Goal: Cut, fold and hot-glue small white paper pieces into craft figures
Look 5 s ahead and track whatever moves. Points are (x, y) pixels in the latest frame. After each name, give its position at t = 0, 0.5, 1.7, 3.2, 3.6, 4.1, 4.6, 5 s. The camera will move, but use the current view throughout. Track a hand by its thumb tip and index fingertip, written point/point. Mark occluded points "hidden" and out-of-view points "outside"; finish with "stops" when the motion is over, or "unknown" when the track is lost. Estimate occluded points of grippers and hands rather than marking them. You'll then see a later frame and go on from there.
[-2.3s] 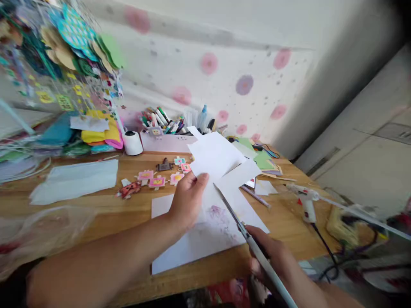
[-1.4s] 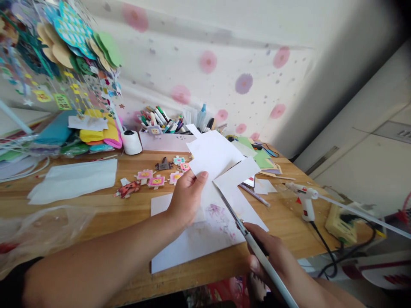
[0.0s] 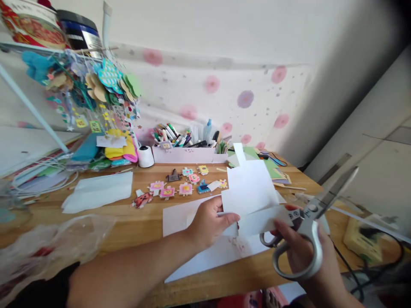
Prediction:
large silver scissors: (310, 214) (309, 214) (251, 240) (240, 257) (243, 258) (249, 260) (270, 221) (267, 218)
white card sheet with notched edges: (249, 187) (206, 173) (204, 178) stops
small white paper strip: (262, 221) (272, 212) (208, 204) (216, 208) (214, 206) (221, 207) (237, 225) (235, 235)
left hand: (241, 216)/(239, 207) (202, 172)/(194, 161) (198, 209)/(194, 210) (207, 206)/(206, 213) (215, 226)/(227, 196) (214, 224)/(223, 206) (240, 244)/(236, 212) (234, 232)/(232, 228)
right hand: (279, 220)/(287, 209) (285, 210)/(291, 203) (253, 254)/(242, 238) (239, 275)/(237, 275) (243, 283)/(242, 279) (251, 287)/(247, 272) (245, 238)/(254, 221) (246, 232)/(253, 213)

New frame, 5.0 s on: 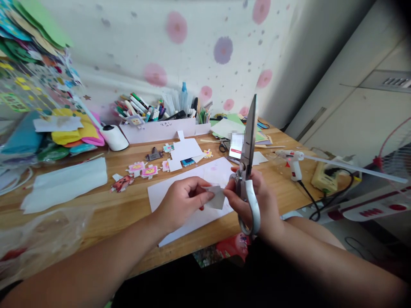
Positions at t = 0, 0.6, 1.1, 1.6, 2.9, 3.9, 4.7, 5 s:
large silver scissors: (244, 175) (236, 175) (230, 175) (230, 176) (243, 173) (244, 177) (240, 204) (233, 205)
small white paper strip: (216, 197) (212, 198) (209, 197) (209, 197) (215, 188) (215, 184) (197, 169) (201, 171)
left hand: (215, 194)/(213, 191) (211, 187)/(212, 193) (211, 185)/(212, 195) (213, 189)/(213, 197) (216, 200)/(217, 196) (214, 189)/(209, 197) (196, 174)/(192, 182) (201, 178)/(197, 186)
right hand: (225, 192)/(232, 173) (221, 192)/(226, 172) (218, 194)/(222, 174) (218, 194)/(222, 174) (226, 185)/(231, 171) (227, 190)/(233, 174) (247, 221)/(236, 206) (235, 225)/(226, 210)

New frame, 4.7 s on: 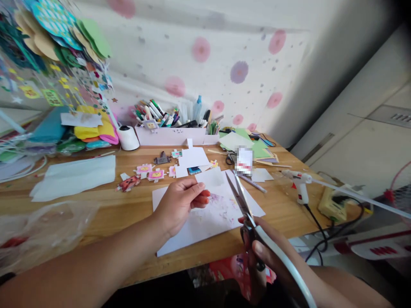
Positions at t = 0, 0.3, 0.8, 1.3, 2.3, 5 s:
large silver scissors: (249, 222) (244, 222) (238, 220) (238, 218) (236, 218) hidden
small white paper strip: (209, 180) (214, 183) (212, 184) (212, 184) (211, 185) (232, 189)
left hand: (208, 185)/(203, 192) (213, 190)/(208, 197) (212, 190)/(207, 199) (211, 189)/(209, 197) (211, 190)/(207, 199) (233, 192)/(228, 199)
right hand: (257, 242)/(244, 225) (244, 245)/(233, 227) (237, 241)/(231, 230) (236, 239)/(233, 234) (233, 238)/(228, 223) unknown

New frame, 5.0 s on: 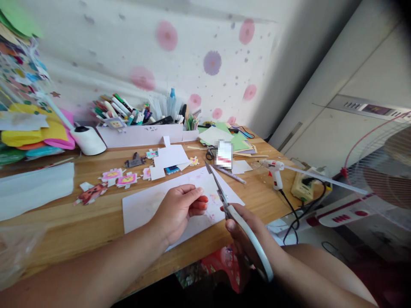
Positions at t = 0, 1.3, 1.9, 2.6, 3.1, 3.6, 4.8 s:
small white paper strip: (205, 186) (220, 204) (223, 210) (157, 178) (156, 186) (163, 190) (163, 200)
left hand: (206, 189)/(202, 197) (220, 208)/(218, 217) (222, 213)/(219, 223) (156, 185)/(151, 189) (151, 188)/(145, 197) (157, 192)/(153, 201) (156, 216)/(156, 223)

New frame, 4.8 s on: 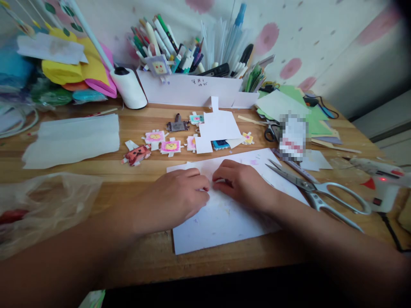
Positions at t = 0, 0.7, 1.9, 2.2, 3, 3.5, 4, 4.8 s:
small white paper strip: (211, 181) (219, 184) (214, 177) (222, 185) (217, 186) (217, 187) (218, 188) (220, 188)
white hot glue gun: (385, 180) (385, 180) (385, 180) (385, 180) (385, 180) outside (357, 206) (298, 223)
left hand: (204, 201)/(202, 207) (208, 199)/(214, 205) unknown
right hand: (215, 185)/(213, 185) (230, 200)/(234, 200) (223, 198)/(231, 198) (231, 199)/(233, 202) (405, 200)/(404, 200) outside (337, 231)/(313, 216) (272, 232)/(257, 209)

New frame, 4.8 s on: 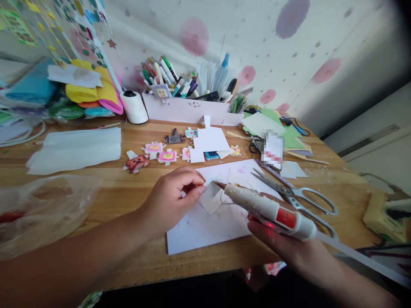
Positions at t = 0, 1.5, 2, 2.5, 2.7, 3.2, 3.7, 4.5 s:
white hot glue gun: (270, 212) (274, 214) (267, 219) (269, 218) (270, 214) (265, 225) (273, 210) (282, 228)
right hand: (251, 222)/(240, 203) (253, 220)/(241, 202) (252, 223)/(257, 234) (255, 223)/(253, 227) (256, 220)/(249, 218) (256, 233)/(254, 239) (261, 218)/(264, 225) (266, 235)/(260, 233)

